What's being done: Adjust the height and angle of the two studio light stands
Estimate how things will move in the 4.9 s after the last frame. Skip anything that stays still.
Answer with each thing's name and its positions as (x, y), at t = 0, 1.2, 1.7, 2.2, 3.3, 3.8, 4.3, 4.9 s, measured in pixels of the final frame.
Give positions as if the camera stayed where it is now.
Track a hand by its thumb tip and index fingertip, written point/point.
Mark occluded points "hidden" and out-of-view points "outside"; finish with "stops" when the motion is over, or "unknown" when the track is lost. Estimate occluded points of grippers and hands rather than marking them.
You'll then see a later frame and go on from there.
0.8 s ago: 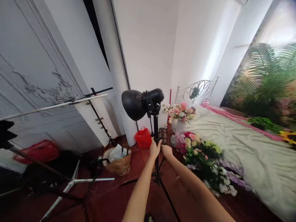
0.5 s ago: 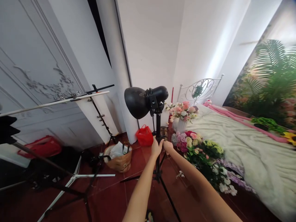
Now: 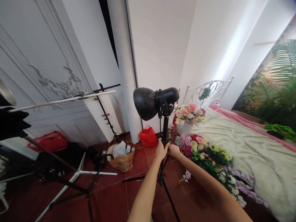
light stand with black dome reflector lamp: (165, 128) (175, 127) (199, 147) hidden hidden hidden hidden hidden
left hand: (169, 143)/(164, 139) (170, 143)/(166, 138) (172, 146)/(166, 141) outside unknown

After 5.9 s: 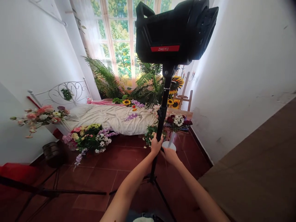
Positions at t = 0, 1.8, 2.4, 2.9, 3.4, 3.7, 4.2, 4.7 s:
light stand with boxy black LED light with red label: (161, 117) (161, 123) (161, 127) (161, 128) (161, 129) (161, 129) (160, 130) (161, 132)

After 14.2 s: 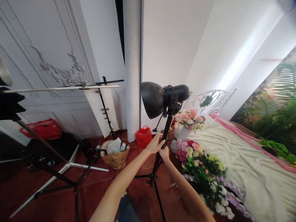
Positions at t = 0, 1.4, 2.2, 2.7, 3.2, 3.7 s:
light stand with black dome reflector lamp: (166, 131) (172, 114) (172, 116) (171, 115) stops
left hand: (165, 141)/(165, 136) (166, 145)/(165, 148) stops
right hand: (158, 145)/(158, 147) (166, 136)/(168, 131) (168, 153)/(167, 150) (169, 148)/(166, 156) (168, 149)/(167, 155) (170, 151)/(167, 150)

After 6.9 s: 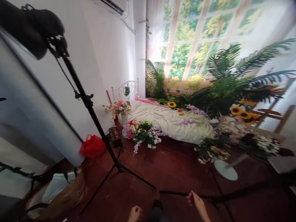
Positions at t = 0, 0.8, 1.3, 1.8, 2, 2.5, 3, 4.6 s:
light stand with boxy black LED light with red label: (261, 187) (261, 187) outside outside outside outside outside outside
right hand: (192, 191)/(190, 197) outside outside outside outside outside outside outside

